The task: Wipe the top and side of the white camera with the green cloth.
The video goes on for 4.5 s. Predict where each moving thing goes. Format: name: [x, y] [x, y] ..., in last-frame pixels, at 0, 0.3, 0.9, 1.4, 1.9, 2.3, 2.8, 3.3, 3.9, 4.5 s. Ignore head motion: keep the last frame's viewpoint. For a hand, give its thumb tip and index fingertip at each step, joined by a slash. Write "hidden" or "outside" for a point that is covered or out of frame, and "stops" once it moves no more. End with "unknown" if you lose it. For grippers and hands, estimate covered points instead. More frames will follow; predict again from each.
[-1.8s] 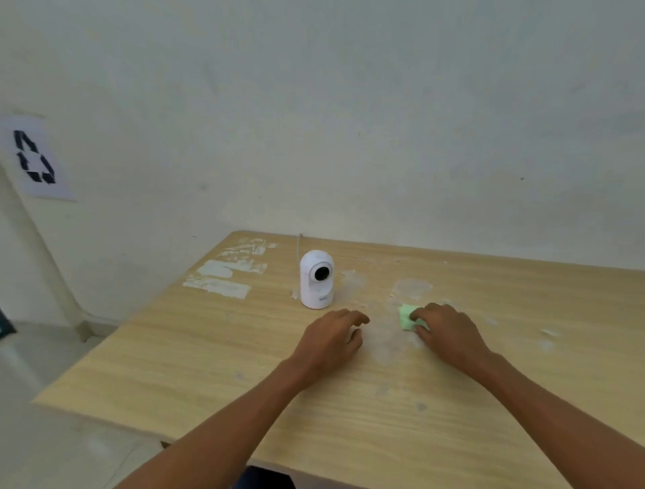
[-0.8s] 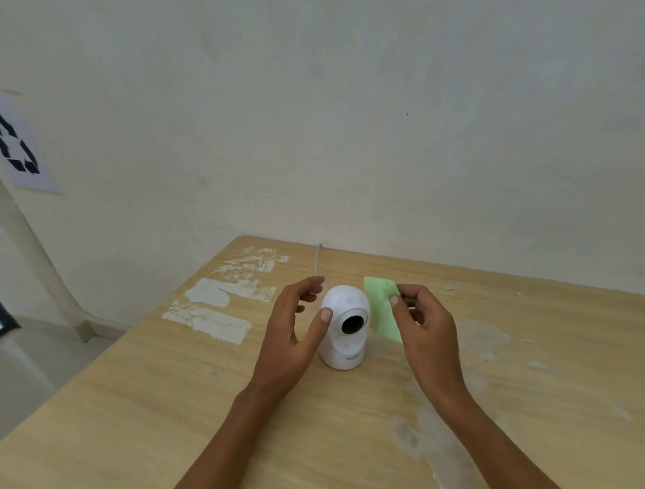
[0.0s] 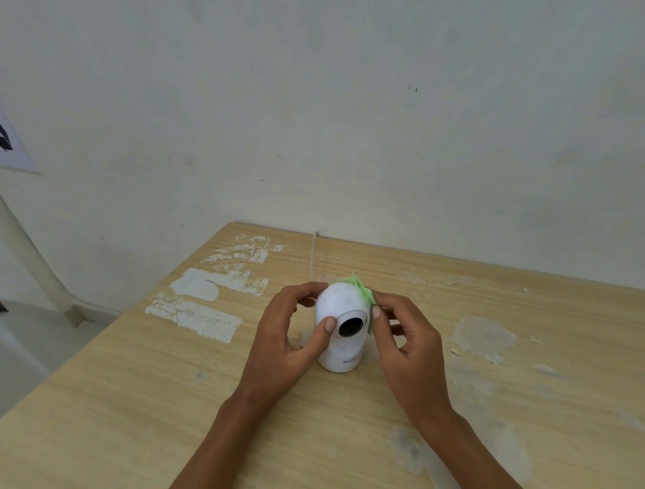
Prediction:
green cloth: [361, 289] [358, 291] [351, 286] [353, 283] [371, 318] [372, 329] [372, 352] [364, 348] [369, 350] [351, 350]
right hand: [378, 310]/[366, 296] [378, 314]/[365, 294] [380, 300]/[358, 280] [379, 302]/[359, 280] [389, 332]/[374, 301] [391, 336]/[375, 309] [384, 351]/[357, 325] [371, 367]/[357, 329] [354, 411]/[356, 355] [343, 414]/[340, 355]

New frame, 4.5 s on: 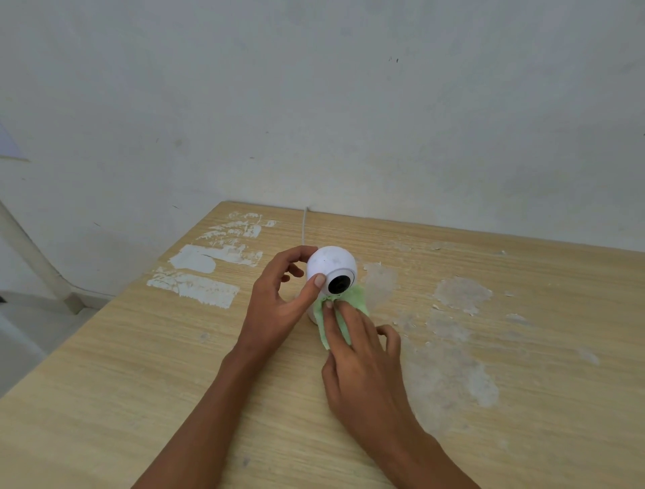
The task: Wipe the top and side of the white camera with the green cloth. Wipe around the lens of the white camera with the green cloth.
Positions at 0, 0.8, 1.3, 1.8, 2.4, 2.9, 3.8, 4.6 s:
green cloth: [341, 307] [357, 302] [349, 291] [346, 278] [351, 287] [349, 299] [328, 324] [329, 230]
left hand: [321, 278]/[318, 256] [322, 278]/[319, 256] [321, 277]/[317, 255] [316, 273]/[317, 254] [299, 265]/[314, 251] [298, 265]/[313, 252] [321, 333]/[318, 303] [321, 237]/[336, 225]
right hand: [334, 361]/[331, 311] [341, 342]/[343, 299] [351, 319]/[353, 270] [350, 316]/[346, 272] [355, 339]/[341, 300] [351, 336]/[342, 300] [335, 337]/[323, 323] [356, 293]/[355, 251]

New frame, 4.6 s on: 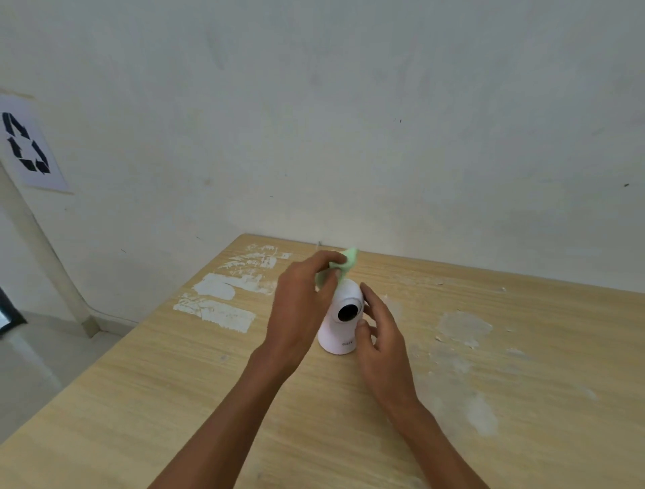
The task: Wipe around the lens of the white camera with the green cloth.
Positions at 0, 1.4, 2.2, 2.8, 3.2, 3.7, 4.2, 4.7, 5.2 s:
green cloth: [341, 264] [325, 312] [337, 349] [322, 330] [319, 317] [327, 294] [328, 293] [330, 308] [327, 315]
left hand: [333, 270]/[346, 260] [325, 311]/[324, 300] [341, 335]/[328, 335] [323, 323]/[317, 316] [318, 309]/[316, 303] [328, 304]/[329, 292] [324, 314]/[326, 294] [328, 322]/[332, 302] [327, 325]/[331, 308]
right hand: [363, 321]/[363, 284] [370, 333]/[367, 285] [366, 334]/[365, 286] [353, 302]/[355, 287] [350, 293]/[348, 271] stops

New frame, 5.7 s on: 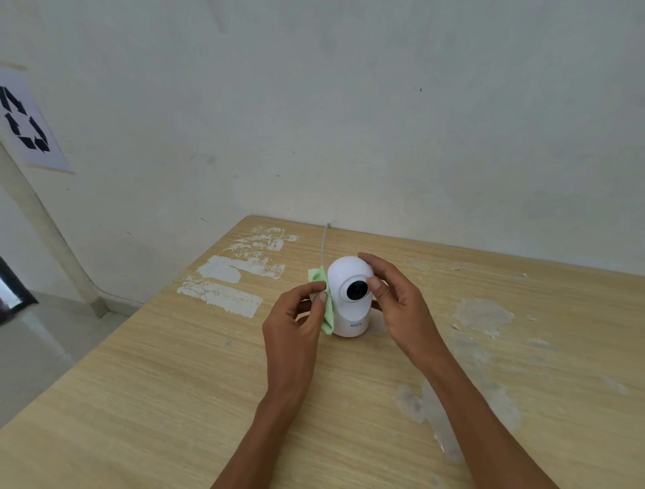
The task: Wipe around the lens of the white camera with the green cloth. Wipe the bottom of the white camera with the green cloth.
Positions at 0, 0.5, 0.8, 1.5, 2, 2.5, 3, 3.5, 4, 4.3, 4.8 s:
green cloth: [324, 299] [324, 296] [342, 320] [371, 342] [384, 359] [380, 338] [380, 333] [395, 344] [372, 315] [363, 300] [364, 309]
left hand: [320, 296]/[322, 284] [313, 289]/[305, 260] [331, 307]/[336, 284] [355, 344]/[341, 301] [343, 341]/[364, 351] [347, 315]/[353, 307] [360, 340]/[361, 331] [347, 335]/[353, 335] [334, 295]/[335, 273] [342, 294]/[338, 272] [344, 295]/[343, 264]
right hand: [369, 277]/[361, 256] [384, 268]/[373, 246] [362, 305]/[348, 289] [390, 336]/[382, 326] [408, 351]/[398, 359] [362, 353]/[363, 335] [395, 334]/[385, 325] [395, 325]/[395, 322] [371, 316]/[374, 293] [364, 307]/[363, 302] [364, 313]/[363, 311]

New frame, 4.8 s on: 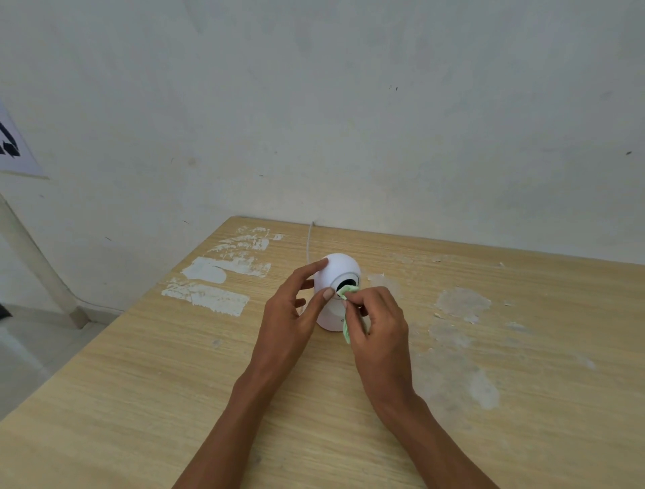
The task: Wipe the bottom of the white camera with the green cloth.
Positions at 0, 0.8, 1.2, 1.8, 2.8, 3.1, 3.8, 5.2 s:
green cloth: [349, 300] [347, 298] [346, 297] [354, 295] [351, 310] [362, 331] [286, 324] [326, 252]
left hand: [329, 288]/[326, 258] [331, 289]/[325, 260] [330, 289]/[326, 261] [330, 290]/[325, 262] [323, 287]/[325, 260] [322, 289]/[324, 259] [293, 322]/[299, 315] [312, 262]/[321, 255]
right hand: [349, 305]/[347, 303] [347, 308]/[342, 306] [345, 310]/[340, 307] [353, 300]/[349, 296] [344, 317]/[337, 310] [352, 329]/[348, 327] [358, 311]/[350, 307] [370, 293]/[355, 258]

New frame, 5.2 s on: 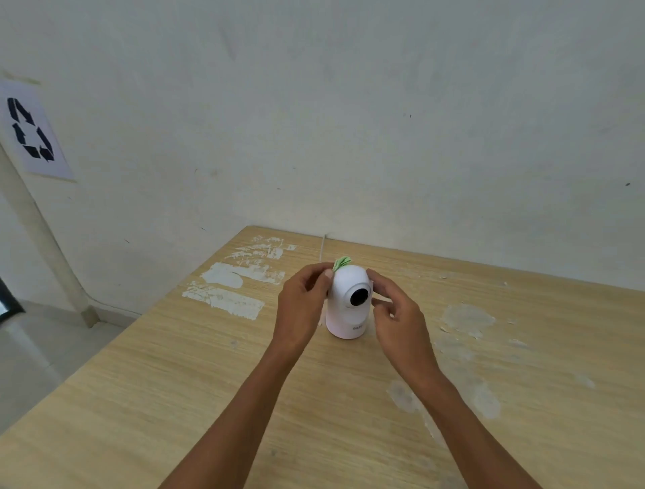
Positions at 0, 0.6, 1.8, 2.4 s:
green cloth: [341, 263] [354, 262] [363, 327] [386, 330]
left hand: [327, 272]/[336, 265] [338, 265]/[336, 259] [353, 275]/[344, 270] [370, 312]/[363, 317]
right hand: [381, 304]/[368, 269] [370, 254]/[351, 266] [372, 330]/[366, 324] [401, 327]/[393, 317]

